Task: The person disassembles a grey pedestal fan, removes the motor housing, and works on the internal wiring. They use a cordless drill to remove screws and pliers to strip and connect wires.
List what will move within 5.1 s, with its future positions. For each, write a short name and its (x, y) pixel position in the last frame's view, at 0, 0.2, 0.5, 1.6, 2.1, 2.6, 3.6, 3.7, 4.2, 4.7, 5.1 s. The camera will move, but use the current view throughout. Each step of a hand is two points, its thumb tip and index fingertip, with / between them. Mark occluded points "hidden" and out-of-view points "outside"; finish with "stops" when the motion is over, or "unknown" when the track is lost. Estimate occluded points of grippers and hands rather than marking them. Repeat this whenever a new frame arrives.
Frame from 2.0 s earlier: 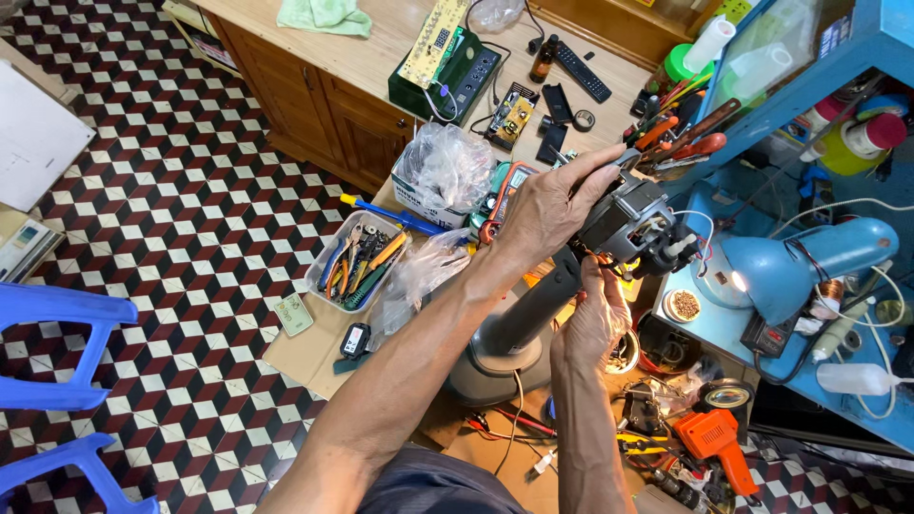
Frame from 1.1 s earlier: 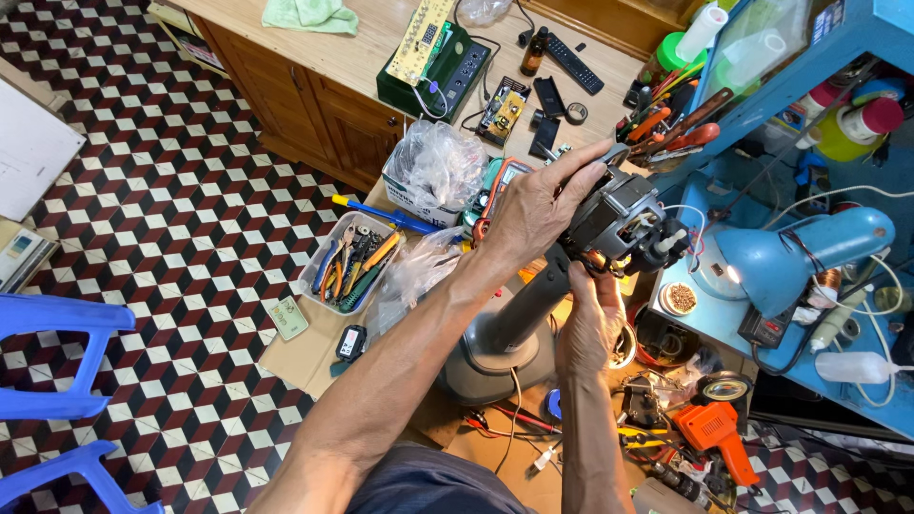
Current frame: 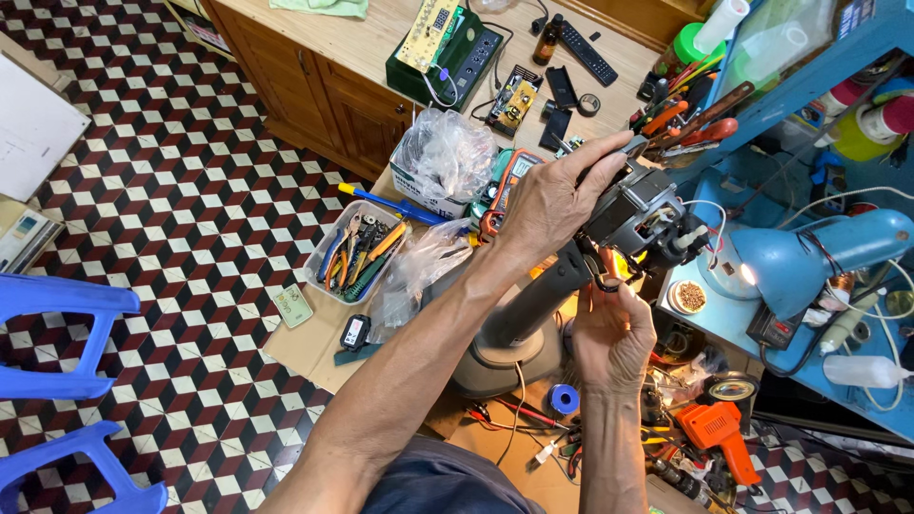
grey pedestal fan with exposed motor: (540, 296) (543, 294) (543, 294) (549, 293) (552, 282) (558, 278) (466, 351) (470, 353) (486, 376) (484, 382) (491, 379)
left hand: (619, 161)/(628, 132) (619, 158)/(627, 131) (617, 160)/(624, 130) (627, 159)/(634, 125) (546, 303)/(538, 241) (578, 299)/(568, 260) (487, 363)/(474, 331) (489, 365)/(476, 337) (502, 378)/(479, 356) (517, 347)/(512, 326) (528, 328)/(531, 320)
right hand: (628, 286)/(622, 279) (608, 284)/(613, 264) (597, 277)/(602, 275) (623, 289)/(605, 283) (605, 283)/(603, 277) (618, 262)/(612, 253) (542, 324)/(533, 323) (543, 328)/(533, 330) (537, 327)/(531, 333) (538, 340)/(529, 345) (535, 343)/(528, 346)

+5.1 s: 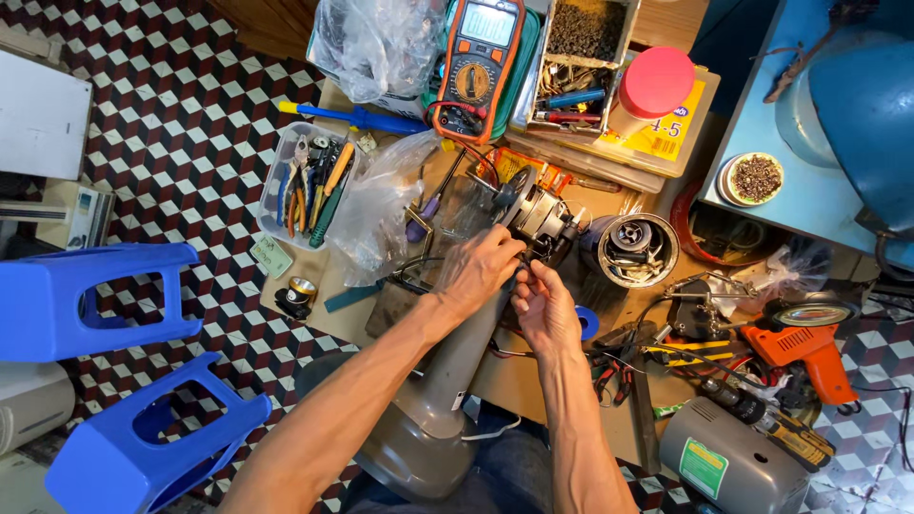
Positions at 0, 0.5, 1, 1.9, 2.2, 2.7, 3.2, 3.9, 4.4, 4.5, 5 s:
grey pedestal fan with exposed motor: (476, 326) (473, 324) (470, 315) (466, 315) (463, 315) (466, 314) (467, 316) (467, 311) (431, 330) stops
left hand: (514, 260)/(518, 248) (519, 270)/(520, 257) (528, 267)/(516, 254) (515, 240)/(522, 234) (514, 239)/(521, 233) (514, 241)/(520, 233) (520, 239)/(524, 228) (510, 200)/(486, 166) (439, 214)/(433, 201) (439, 211)/(436, 200) (468, 204)/(470, 197)
right hand: (540, 265)/(532, 268) (548, 268)/(533, 272) (548, 256)/(538, 247) (537, 248)/(533, 249) (536, 249)/(531, 248) (531, 245)/(531, 238) (529, 241)/(522, 241) (464, 279)/(466, 266) (417, 306)/(439, 302) (415, 305)/(438, 303) (423, 300)/(438, 291)

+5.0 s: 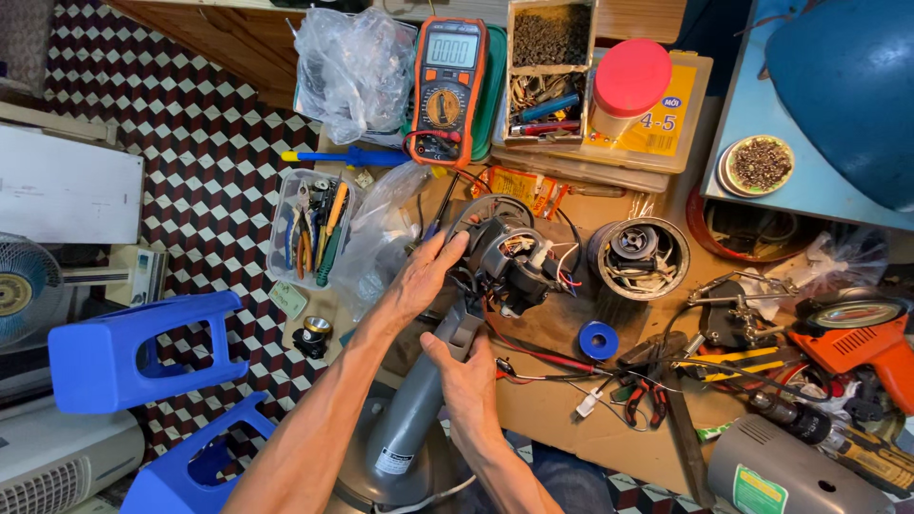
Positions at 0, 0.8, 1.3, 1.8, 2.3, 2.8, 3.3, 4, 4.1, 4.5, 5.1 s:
grey pedestal fan with exposed motor: (434, 366) (447, 356) (443, 347) (454, 339) (450, 345) (417, 370) (409, 379) (421, 380) (423, 379) (424, 370) (420, 371)
left hand: (462, 238)/(471, 229) (561, 238)/(569, 233) (580, 288)/(573, 240) (579, 299)/(573, 276) (580, 293)/(569, 272) (550, 325)/(540, 304) (524, 341)/(515, 320) (544, 335)/(535, 273) (548, 332)/(546, 265) (558, 316)/(579, 255) (565, 321)/(591, 266)
right hand: (427, 339)/(448, 326) (450, 334)/(460, 309) (469, 320)/(473, 296) (465, 316)/(468, 297) (469, 317)/(474, 293) (454, 352)/(450, 329) (464, 356)/(449, 334) (430, 377)/(449, 343) (432, 372)/(451, 336) (447, 355)/(460, 322) (446, 361)/(453, 323)

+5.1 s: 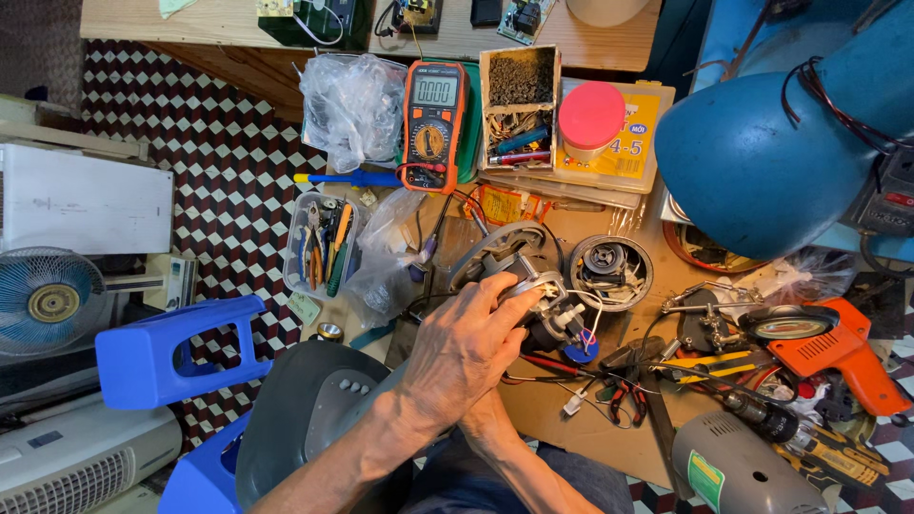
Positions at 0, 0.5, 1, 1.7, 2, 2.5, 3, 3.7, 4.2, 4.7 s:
grey pedestal fan with exposed motor: (408, 377) (409, 378) (410, 377) (416, 372) (422, 363) (424, 353) (419, 347) stops
left hand: (520, 333)/(534, 288) (509, 333)/(516, 289) (507, 332)/(501, 281) (500, 310)/(501, 261) (536, 341)/(512, 245) (533, 301)/(504, 229) (518, 294)/(500, 226) stops
right hand: (436, 368)/(444, 335) (432, 372)/(446, 341) (427, 363)/(442, 338) (434, 355)/(440, 356) (444, 337)/(449, 328) (428, 337)/(442, 328) (417, 329)/(445, 327) (420, 326)/(442, 327) (422, 326)/(442, 325) (427, 323)/(442, 322)

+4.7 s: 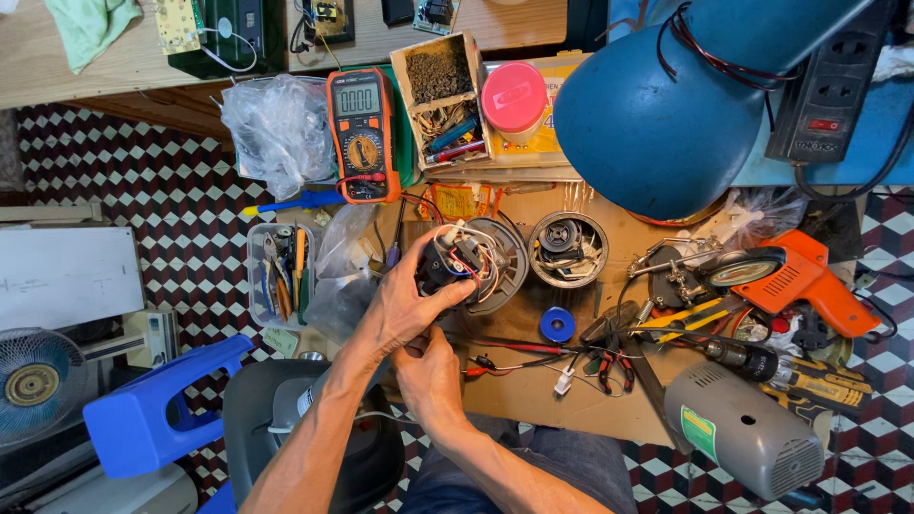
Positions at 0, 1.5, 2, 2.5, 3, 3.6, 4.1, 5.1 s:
grey pedestal fan with exposed motor: (386, 363) (388, 360) (372, 381) (373, 398) (383, 397) (393, 401) (395, 404) (441, 386)
left hand: (470, 288)/(448, 228) (462, 289)/(443, 231) (470, 334)/(434, 263) (487, 351)/(450, 287) (491, 352)/(460, 288) (500, 362)/(461, 307) (500, 366)/(464, 316) (420, 371)/(403, 346)
right hand: (393, 338)/(411, 333) (392, 341)/(409, 339) (403, 372)/(413, 346) (396, 387)/(413, 359) (404, 387)/(420, 362) (418, 398)/(428, 359) (430, 399)/(427, 369) (447, 348)/(447, 329)

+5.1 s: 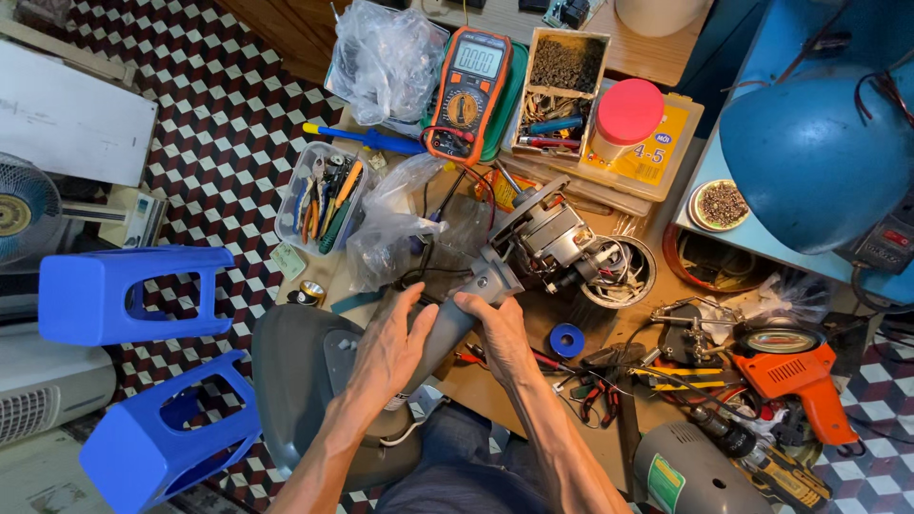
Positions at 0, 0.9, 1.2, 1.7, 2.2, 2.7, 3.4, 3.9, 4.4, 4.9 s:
grey pedestal fan with exposed motor: (443, 331) (438, 356) (421, 358) (445, 344) (451, 337) (455, 328) stops
left hand: (431, 309)/(417, 283) (430, 311)/(436, 297) (444, 281)/(445, 253) (471, 267)/(468, 256) (477, 272)/(480, 262) (490, 257)/(489, 256) (494, 261)/(490, 253) (493, 266)/(489, 258) (481, 267)/(488, 259) (482, 265)/(484, 265)
right hand: (465, 297)/(464, 283) (454, 314)/(453, 302) (446, 299)/(445, 288) (460, 308)/(463, 303) (514, 277)/(502, 278) (517, 267)/(509, 273) (507, 257)/(504, 266) (519, 253)/(516, 262) (524, 256)/(511, 261) (505, 263)/(497, 265)

